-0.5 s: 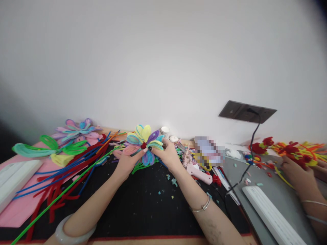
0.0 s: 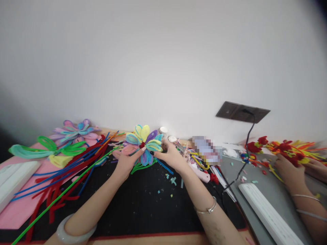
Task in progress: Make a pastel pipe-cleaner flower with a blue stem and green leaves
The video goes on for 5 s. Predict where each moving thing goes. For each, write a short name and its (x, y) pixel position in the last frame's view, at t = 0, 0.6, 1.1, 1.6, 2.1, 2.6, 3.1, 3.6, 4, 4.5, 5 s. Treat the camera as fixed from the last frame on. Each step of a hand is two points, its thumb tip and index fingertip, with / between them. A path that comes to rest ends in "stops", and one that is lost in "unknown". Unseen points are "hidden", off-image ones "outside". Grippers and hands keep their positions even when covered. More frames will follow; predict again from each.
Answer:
pastel pipe-cleaner flower with blue stem: (143, 145) (148, 150) (140, 143) (140, 144) (135, 141) (132, 140) (140, 145) (141, 146) (142, 146) (142, 146) (145, 147)
left hand: (146, 148)/(145, 146) (151, 155)/(148, 156) (142, 146)/(141, 142) (143, 146)/(140, 145) (137, 142)/(133, 145) (132, 142)/(132, 141) (139, 146)/(137, 145) (140, 147)/(139, 145) (141, 148)/(140, 146) (143, 147)/(141, 145) (147, 151)/(146, 147)
right hand: (154, 152)/(154, 143) (160, 158)/(162, 145) (183, 144)/(179, 143) (166, 156)/(163, 158) (203, 138)/(203, 140) (248, 146)/(247, 146) (181, 145)/(185, 129) (178, 148)/(177, 156) (198, 140)/(200, 146) (193, 139)/(187, 137) (173, 147)/(169, 142)

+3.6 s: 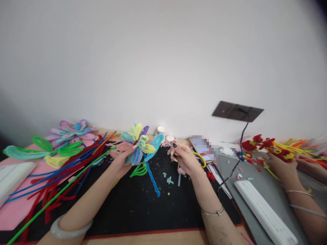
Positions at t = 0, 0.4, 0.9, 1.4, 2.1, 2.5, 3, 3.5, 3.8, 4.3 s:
left hand: (137, 147)/(136, 144) (138, 147)/(137, 146) (139, 146)/(138, 144) (144, 150)/(143, 146) (141, 147)/(141, 142) (142, 147)/(141, 142) (141, 146)/(138, 145) (137, 144)/(135, 150) (136, 143)/(133, 151) unknown
right hand: (174, 146)/(173, 154) (194, 138)/(195, 144) (188, 137)/(184, 136) (169, 145)/(165, 141) (168, 145)/(163, 144) (168, 145)/(163, 145) (164, 148)/(162, 153) (163, 150)/(161, 153) (174, 145)/(172, 143) (154, 159)/(151, 155)

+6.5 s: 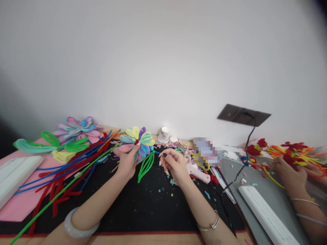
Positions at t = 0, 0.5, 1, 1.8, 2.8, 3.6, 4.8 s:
right hand: (165, 154)/(162, 155) (158, 165)/(154, 164) (159, 158)/(159, 155) (167, 158)/(166, 156) (162, 158)/(163, 158) (155, 163)/(152, 172) (168, 155)/(172, 166)

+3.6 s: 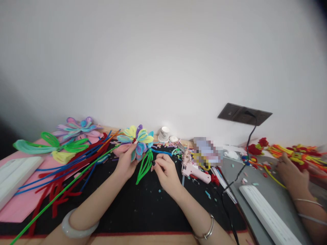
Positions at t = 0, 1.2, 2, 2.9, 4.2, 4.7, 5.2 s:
pastel pipe-cleaner flower with blue stem: (136, 142) (136, 142) (145, 145) (147, 145) (146, 143) (143, 134) (111, 119)
left hand: (139, 144)/(138, 148) (139, 143)/(138, 146) (146, 147)/(146, 148) (149, 148)/(148, 148) (149, 147)/(147, 150) (144, 137)/(131, 142) (114, 117)/(108, 120)
right hand: (155, 163)/(152, 172) (168, 155)/(172, 166) (167, 150)/(168, 152) (168, 150)/(170, 148) (173, 146)/(173, 144) (181, 147)/(181, 147) (182, 151)/(182, 149)

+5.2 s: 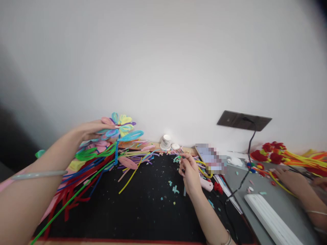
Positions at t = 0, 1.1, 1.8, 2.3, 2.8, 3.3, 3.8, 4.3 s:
pastel pipe-cleaner flower with blue stem: (117, 130) (98, 139) stops
pink hot glue gun: (205, 183) (205, 183) (205, 183) (192, 174) (193, 170) (253, 181) (245, 182) (237, 184)
left hand: (120, 128)/(115, 130) (107, 123)/(102, 123) (164, 165)/(164, 170) (138, 166)/(136, 170) (138, 174)/(140, 175) (147, 181)/(146, 186) (147, 183)/(143, 192) (147, 184)/(138, 192)
right hand: (182, 158)/(182, 155) (183, 154)/(174, 154) (178, 168)/(170, 165) (200, 181)/(196, 168) (200, 180)/(197, 168) (248, 188)/(260, 184) unknown

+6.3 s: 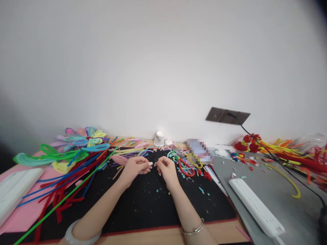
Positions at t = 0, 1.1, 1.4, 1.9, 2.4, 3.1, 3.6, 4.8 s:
left hand: (153, 163)/(149, 164) (152, 162)/(154, 166) (153, 161)/(157, 167) (158, 174)/(158, 184) (157, 175)/(158, 185) (146, 154)/(143, 160) (144, 165)/(143, 170) (140, 164)/(140, 169)
right hand: (157, 160)/(156, 165) (150, 168)/(150, 165) (165, 157)/(162, 158) (173, 146)/(172, 146) (135, 147)/(126, 144) (137, 141)/(132, 142) (142, 149)/(137, 149) (138, 152)/(135, 153)

